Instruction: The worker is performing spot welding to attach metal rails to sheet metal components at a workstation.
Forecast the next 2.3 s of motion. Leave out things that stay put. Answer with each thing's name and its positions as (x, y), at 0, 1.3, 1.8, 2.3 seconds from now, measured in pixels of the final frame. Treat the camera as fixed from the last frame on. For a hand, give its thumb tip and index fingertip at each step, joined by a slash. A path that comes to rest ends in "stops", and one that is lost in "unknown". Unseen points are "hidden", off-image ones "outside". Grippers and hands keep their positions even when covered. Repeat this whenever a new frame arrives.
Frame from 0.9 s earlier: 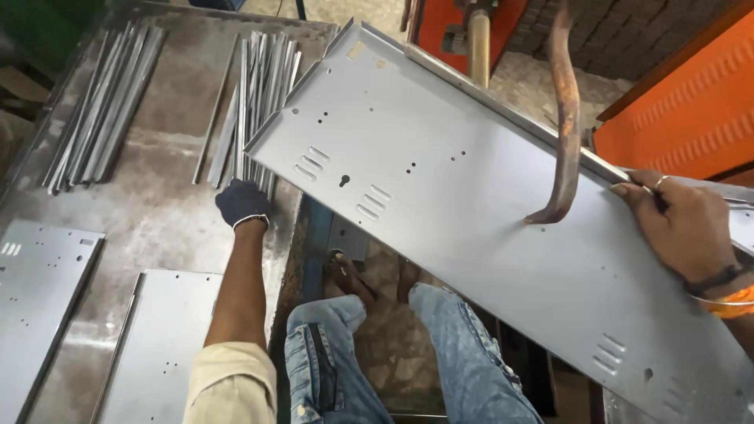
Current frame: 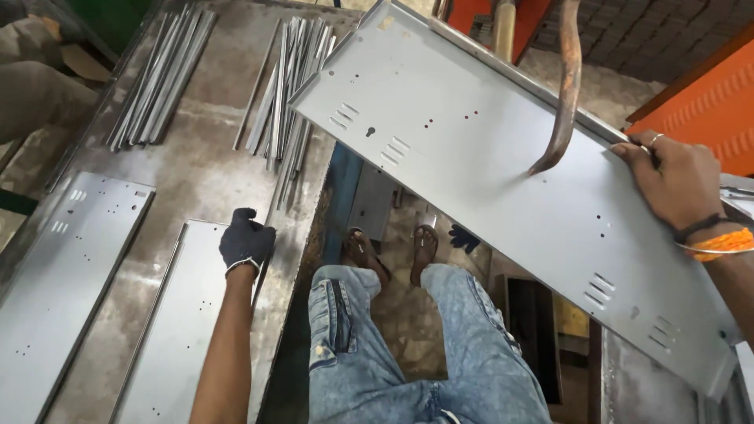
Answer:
thin metal rail: (280, 179) (271, 172) (223, 151) (498, 147)
left hand: (270, 231)/(252, 216) (244, 238)/(232, 233) (155, 250)/(161, 243) (354, 152)/(349, 135)
right hand: (623, 148)/(630, 149) (623, 145)/(632, 146) (598, 107)/(613, 105) (589, 97)/(591, 93)

